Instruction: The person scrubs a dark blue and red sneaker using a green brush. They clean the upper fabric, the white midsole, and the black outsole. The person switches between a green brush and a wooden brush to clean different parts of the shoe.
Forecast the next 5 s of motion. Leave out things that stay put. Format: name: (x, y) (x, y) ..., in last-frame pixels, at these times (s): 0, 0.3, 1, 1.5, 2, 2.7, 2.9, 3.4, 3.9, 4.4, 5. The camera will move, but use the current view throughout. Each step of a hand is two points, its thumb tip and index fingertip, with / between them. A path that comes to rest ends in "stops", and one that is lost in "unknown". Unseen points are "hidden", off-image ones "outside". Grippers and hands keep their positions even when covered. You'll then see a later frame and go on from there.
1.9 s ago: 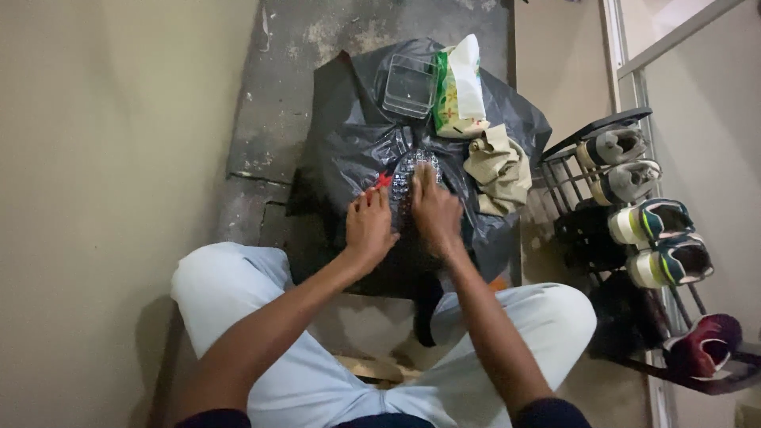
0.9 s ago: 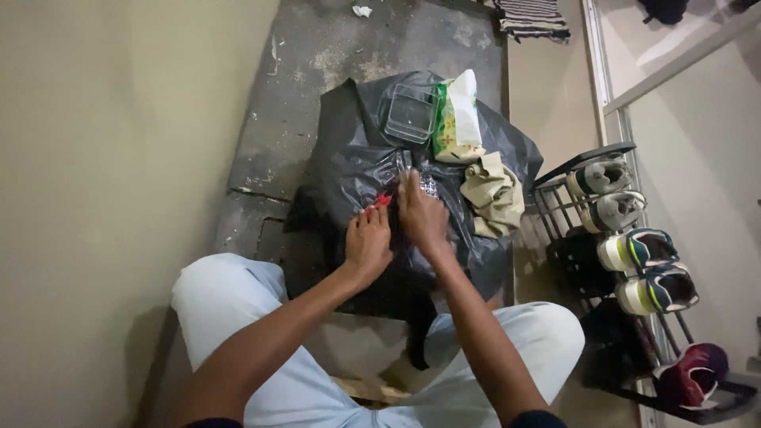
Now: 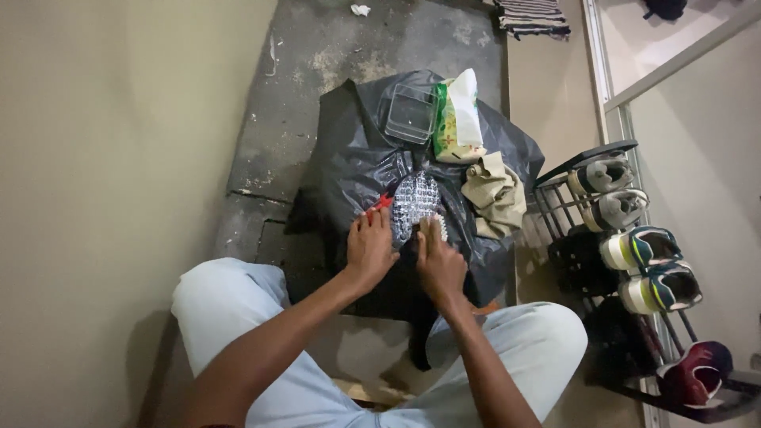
wooden brush: (429, 229) (449, 177) (434, 163) (438, 201) (424, 178) (421, 187) (422, 217) (404, 213) (429, 178) (391, 234) (380, 227)
left hand: (398, 256)/(384, 209) (398, 254)/(385, 207) (399, 256)/(385, 210) (397, 255)/(385, 210) (397, 255)/(383, 210) (396, 255)/(382, 210) (397, 254)/(382, 209) (389, 251)/(381, 209) (391, 264)/(373, 214) (374, 259)/(369, 218) (369, 258)/(367, 222)
right hand: (416, 237)/(430, 220) (438, 177)/(450, 170) (431, 159)/(437, 152) (431, 208)/(441, 194) (418, 183)/(426, 171) (409, 193)/(419, 188) (411, 223)/(422, 210) (398, 220)/(407, 202) (422, 182)/(434, 166) (381, 246)/(392, 223) (378, 234)/(387, 212)

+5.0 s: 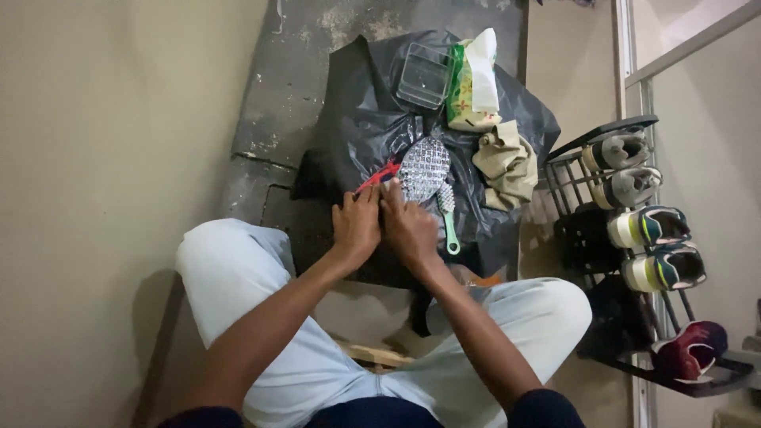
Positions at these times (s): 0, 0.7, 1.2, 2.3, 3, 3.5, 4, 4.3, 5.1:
wooden brush: (390, 193) (413, 201) (410, 207) (402, 155) (401, 214) (393, 214) (389, 184) (398, 198) (405, 190)
left hand: (377, 224)/(376, 187) (388, 230)/(376, 186) (389, 229)/(375, 186) (387, 231)/(376, 184) (378, 240)/(370, 194) (367, 231)/(367, 197) (365, 231)/(365, 196) (370, 237)/(367, 196) (375, 246)/(363, 190)
right hand: (387, 200)/(398, 177) (404, 210)/(416, 189) (398, 214)/(412, 197) (393, 164)/(408, 146) (390, 224)/(405, 205) (384, 224)/(394, 205) (380, 196)/(393, 174) (386, 205)/(401, 186) (393, 200)/(407, 182)

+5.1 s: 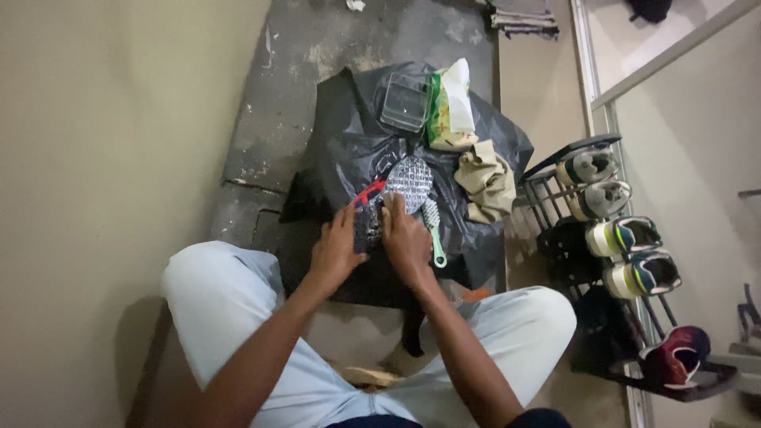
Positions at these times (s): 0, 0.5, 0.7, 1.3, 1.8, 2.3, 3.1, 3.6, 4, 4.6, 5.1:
wooden brush: (391, 203) (382, 238) (375, 202) (369, 203) (367, 235) (365, 248) (351, 207) (348, 209) (357, 243) (357, 229) (384, 230)
left hand: (365, 258)/(351, 205) (357, 256)/(346, 213) (356, 263)/(344, 218) (353, 263)/(338, 221) (350, 262)/(338, 224) (347, 260)/(335, 224) (333, 260)/(335, 226) (335, 259)/(334, 229) (335, 258)/(334, 228) (330, 255)/(332, 224) (350, 259)/(331, 224)
right hand: (380, 213)/(393, 196) (373, 247)/(385, 228) (366, 210)/(377, 190) (362, 213)/(372, 191) (358, 241)/(370, 220) (353, 252)/(366, 235) (340, 213)/(353, 198) (337, 215)/(348, 200) (345, 252)/(358, 237) (349, 238)/(360, 224) (374, 238)/(386, 222)

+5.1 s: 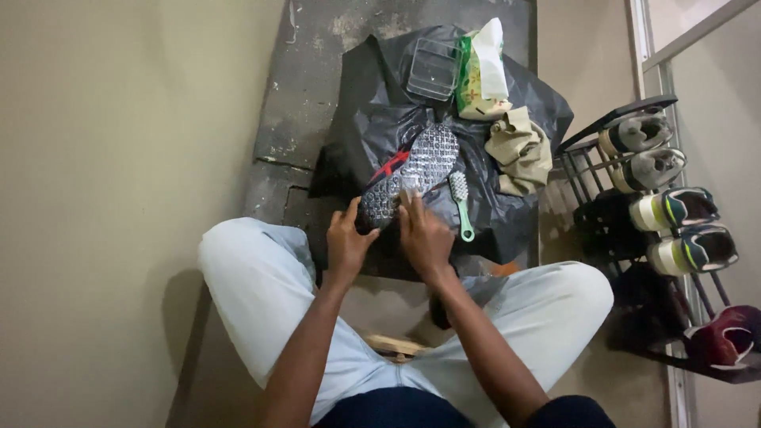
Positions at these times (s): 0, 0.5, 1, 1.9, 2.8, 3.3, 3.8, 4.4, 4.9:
dark blue and red sneaker: (408, 174) (405, 178) (415, 172) (414, 168) (417, 166) (420, 167) (424, 163) (423, 164) (415, 175)
wooden brush: (409, 201) (426, 149) (429, 165) (442, 144) (459, 125) (463, 119) (467, 141) (466, 138) (487, 153)
left hand: (375, 231)/(356, 196) (378, 231)/(356, 196) (412, 208)/(395, 171) (413, 207)/(396, 176) (413, 206)/(396, 173) (415, 205)/(397, 173) (430, 194)/(411, 156) (428, 194)/(410, 157) (405, 151)/(402, 150)
right hand: (398, 210)/(411, 193) (416, 156)/(429, 141) (418, 172)/(433, 158) (428, 149)/(440, 138) (450, 129)/(463, 121) (456, 117)/(465, 114) (457, 146)/(473, 138) (456, 146)/(467, 138) (479, 157)/(496, 155)

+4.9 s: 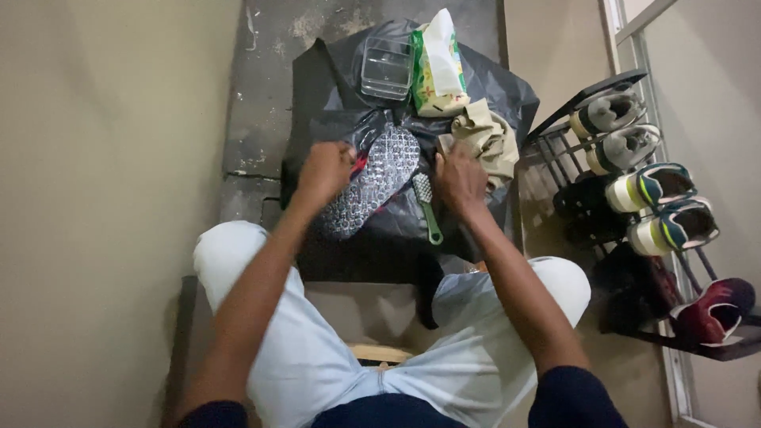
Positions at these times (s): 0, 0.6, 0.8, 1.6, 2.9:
dark blue and red sneaker: (370, 182) (372, 180) (372, 181) (405, 165) (383, 156)
left hand: (356, 158)/(354, 157) (345, 167)/(339, 176) (349, 178)/(343, 186) (382, 190)/(386, 164) (368, 170)/(367, 160)
right hand: (436, 156)/(454, 152) (394, 196)/(400, 188) (398, 193)/(407, 184) (417, 179)/(406, 168) (402, 169)/(407, 167)

